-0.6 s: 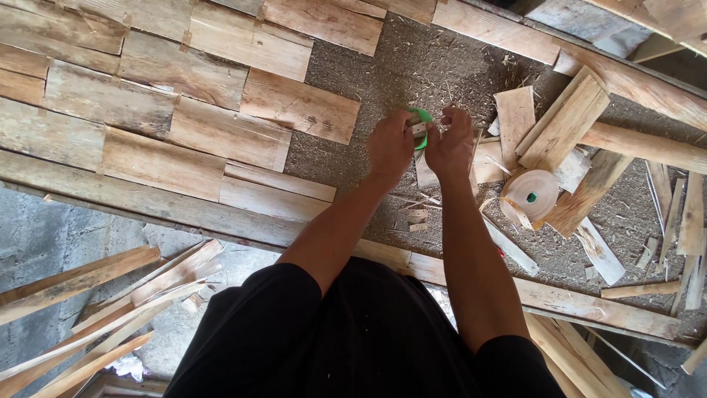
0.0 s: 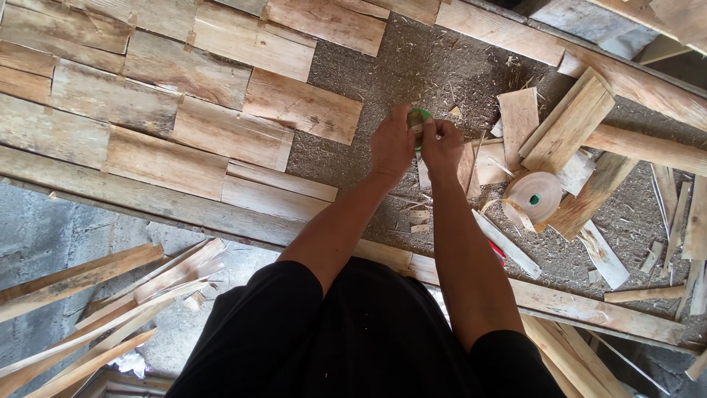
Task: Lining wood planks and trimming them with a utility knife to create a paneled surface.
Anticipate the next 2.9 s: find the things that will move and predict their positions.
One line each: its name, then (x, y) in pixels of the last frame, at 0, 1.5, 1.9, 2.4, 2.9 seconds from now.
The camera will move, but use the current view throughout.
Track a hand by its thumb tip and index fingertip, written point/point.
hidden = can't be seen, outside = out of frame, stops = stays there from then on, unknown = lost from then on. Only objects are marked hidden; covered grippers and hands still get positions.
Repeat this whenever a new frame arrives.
small strip of brown paper tape: (418, 129) (342, 185) (276, 210) (222, 214) (225, 209)
left hand: (411, 128)/(407, 111) (337, 187)/(319, 174) (274, 212)/(260, 207) (221, 229)/(208, 219) (209, 241)/(203, 229)
right hand: (428, 120)/(428, 124) (353, 181)/(354, 180) (281, 205)/(287, 203) (221, 205)/(228, 201) (225, 199)/(230, 198)

